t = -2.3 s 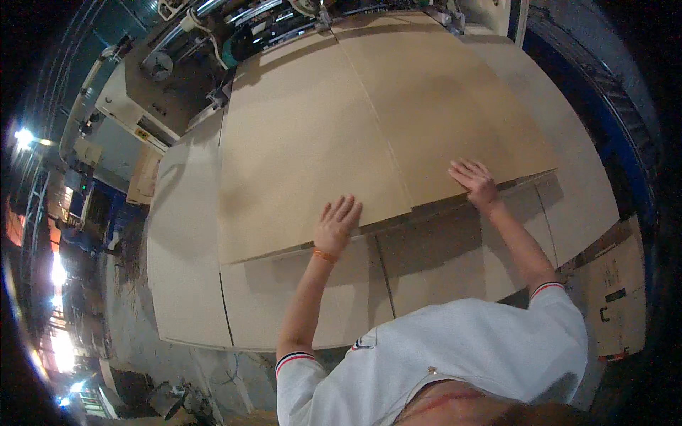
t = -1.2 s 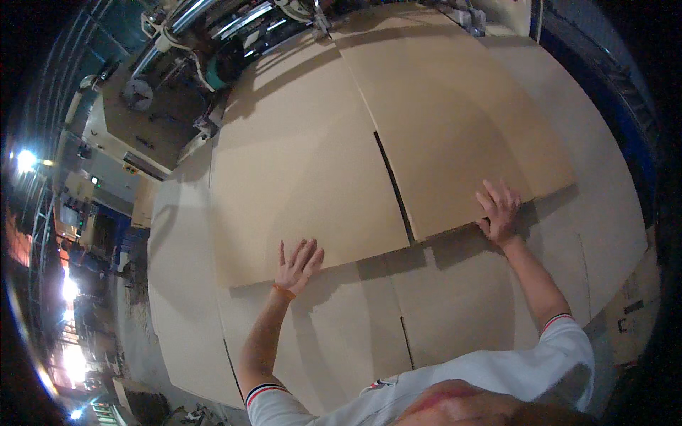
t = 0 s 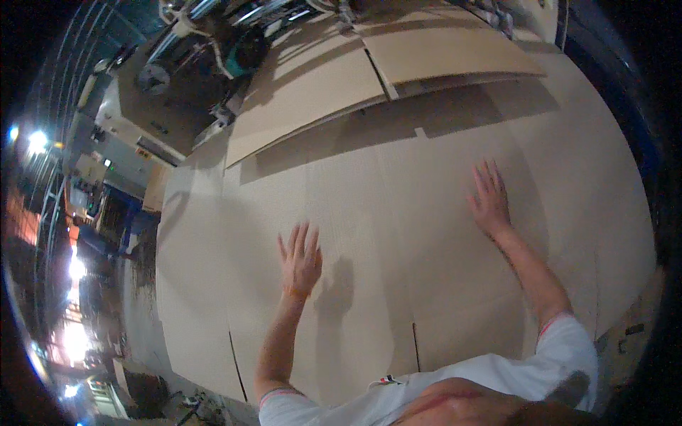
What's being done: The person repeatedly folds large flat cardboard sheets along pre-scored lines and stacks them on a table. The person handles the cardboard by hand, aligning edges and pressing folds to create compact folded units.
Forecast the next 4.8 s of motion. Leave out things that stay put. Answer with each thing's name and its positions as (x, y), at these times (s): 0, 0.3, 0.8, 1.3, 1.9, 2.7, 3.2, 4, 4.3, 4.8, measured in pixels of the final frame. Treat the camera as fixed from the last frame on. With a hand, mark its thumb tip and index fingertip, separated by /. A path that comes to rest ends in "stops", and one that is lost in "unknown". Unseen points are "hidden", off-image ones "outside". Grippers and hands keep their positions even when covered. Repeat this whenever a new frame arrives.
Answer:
slotted brown cardboard sheet: (384, 213) (384, 213) (365, 218) (364, 211) (362, 254) (353, 266) (411, 264) (452, 268) (481, 303) (410, 310)
left hand: (314, 248)/(308, 226) (240, 349)/(228, 359) (229, 365)/(231, 371) (190, 375)/(196, 368) (219, 404)/(215, 397) (282, 423)/(273, 413) (225, 396)/(218, 388) (179, 353)/(177, 348) (185, 359)/(184, 357) (246, 380)/(232, 370)
right hand: (474, 196)/(479, 167) (516, 293)/(527, 274) (561, 321)/(563, 316) (575, 319)/(573, 314) (572, 300)/(575, 291) (360, 199)/(341, 202) (602, 314)/(598, 306) (600, 357)/(598, 349) unknown

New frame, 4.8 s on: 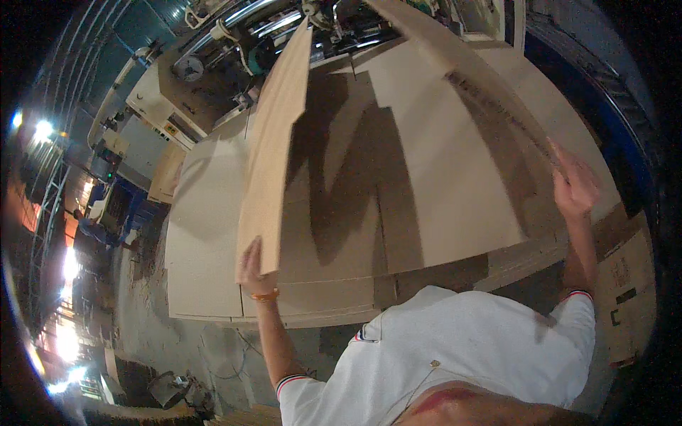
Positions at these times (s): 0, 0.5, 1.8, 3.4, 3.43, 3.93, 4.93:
slotted brown cardboard sheet: (389, 160) (392, 139) (379, 105) (359, 65) (360, 61) (350, 51) (350, 51)
slotted brown cardboard sheet: (208, 218) (208, 218) (208, 218) (208, 218) (208, 218) (208, 218) (305, 212)
left hand: (267, 253)/(258, 239) (379, 267)/(386, 251) (358, 208)/(352, 191) (309, 124)/(312, 110) (308, 119)/(311, 106) (307, 192)/(303, 175) (226, 315)/(229, 312)
right hand: (556, 163)/(554, 145) (489, 240)/(478, 225) (463, 176)/(456, 162) (426, 89)/(418, 83) (426, 84)/(417, 77) (425, 136)/(423, 120) (510, 235)/(519, 224)

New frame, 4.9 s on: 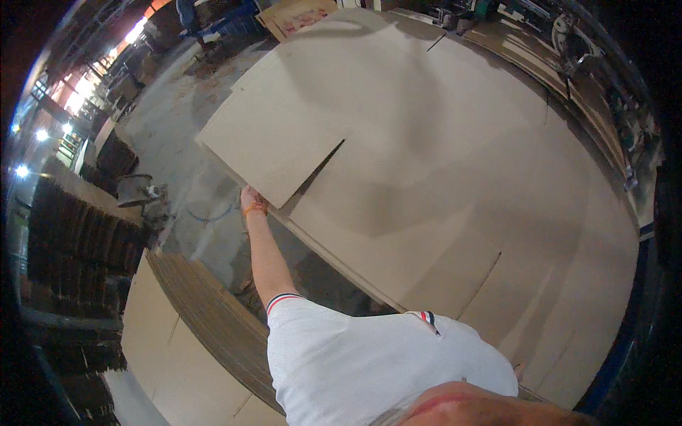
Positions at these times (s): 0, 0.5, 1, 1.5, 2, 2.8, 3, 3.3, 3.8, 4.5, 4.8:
slotted brown cardboard sheet: (448, 176) (430, 201) (525, 239) (526, 185) (533, 213) (549, 233) (561, 265) (563, 270) (569, 262) (565, 204) (552, 185)
left hand: (249, 182)/(253, 182) (245, 156)/(244, 157) (330, 241)/(335, 221) (368, 233)/(372, 216) (254, 117)/(250, 109) (243, 112)/(244, 98) (278, 95)/(279, 90) (314, 102)/(311, 98) (305, 112)/(298, 105) (445, 223)/(465, 219) (442, 250)/(461, 245)
right hand: (527, 341)/(538, 341) (535, 315)/(542, 316) (583, 150)/(553, 145) (544, 140)/(533, 133) (523, 348)/(524, 356) (525, 386)/(525, 380) (505, 378)/(504, 371) (492, 405)/(493, 395) (545, 418)/(547, 415) (563, 331)/(575, 316) (518, 325)/(529, 301)

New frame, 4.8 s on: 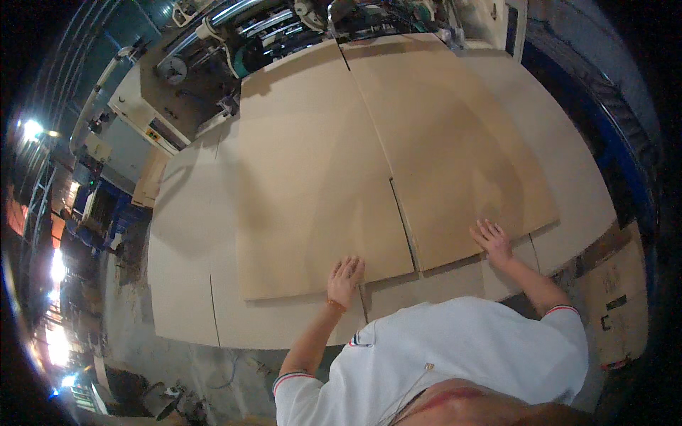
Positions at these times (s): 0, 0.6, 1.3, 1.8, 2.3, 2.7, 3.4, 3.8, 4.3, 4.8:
slotted brown cardboard sheet: (378, 144) (380, 151) (385, 184) (392, 215) (396, 236) (408, 243) (394, 233) (374, 186) (369, 193) (379, 187)
left hand: (353, 278)/(362, 261) (350, 287)/(359, 267) (349, 329)/(358, 312) (302, 338)/(300, 334) (292, 325)/(299, 325) (319, 382)/(329, 382) (306, 395)/(323, 390) (312, 370)/(330, 369) (206, 256)/(219, 252) (160, 267)/(169, 264)
right hand: (487, 251)/(472, 229) (490, 251)/(475, 234) (488, 300)/(477, 284) (526, 287)/(532, 284) (526, 270)/(524, 271) (522, 321)/(515, 319) (493, 364)/(492, 367) (497, 359)/(496, 361) (594, 143)/(579, 147) (580, 105)/(578, 121)

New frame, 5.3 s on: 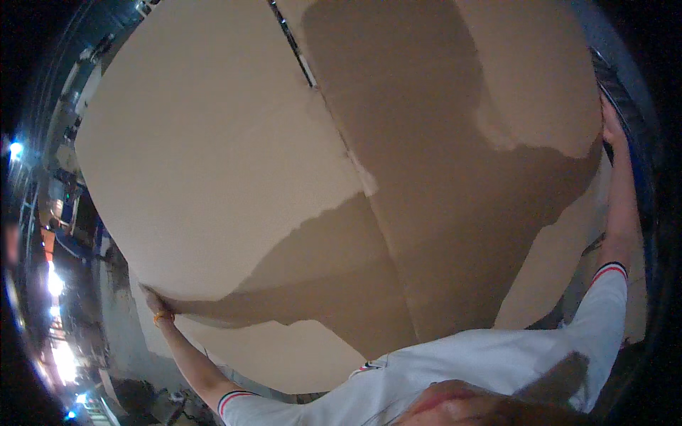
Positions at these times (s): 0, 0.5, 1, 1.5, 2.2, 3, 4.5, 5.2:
slotted brown cardboard sheet: (362, 186) (335, 178) (359, 178) (398, 231) (401, 162) (422, 194) (411, 136) (398, 105)
left hand: (140, 282)/(152, 276) (148, 299)/(157, 295) (186, 331)/(194, 324) (194, 333)/(198, 331) (339, 287)/(317, 271) (387, 334)/(377, 307) (399, 296)/(394, 275) (345, 276)/(330, 251)
right hand: (596, 84)/(582, 86) (589, 69)/(586, 72) (600, 136)/(591, 138) (603, 152)/(599, 156) (465, 161)/(468, 138) (471, 323)/(473, 297) (527, 239)/(524, 237) (502, 230)/(511, 200)

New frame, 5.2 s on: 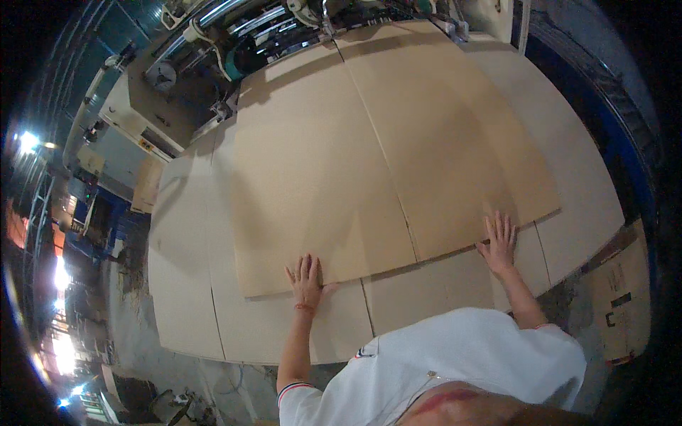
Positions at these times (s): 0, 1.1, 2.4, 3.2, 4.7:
slotted brown cardboard sheet: (378, 138) (370, 106) (335, 56) (335, 56) hidden
slotted brown cardboard sheet: (352, 314) (352, 314) (352, 314) (352, 200) (328, 222)
left hand: (337, 282)/(324, 260) (316, 234)/(306, 220) (287, 232)/(277, 216) (219, 342)/(220, 350) (274, 372)/(271, 356)
right hand: (480, 245)/(488, 217) (477, 193)/(485, 169) (456, 156)/(463, 135) (509, 285)/(527, 279) (307, 129)/(318, 146)

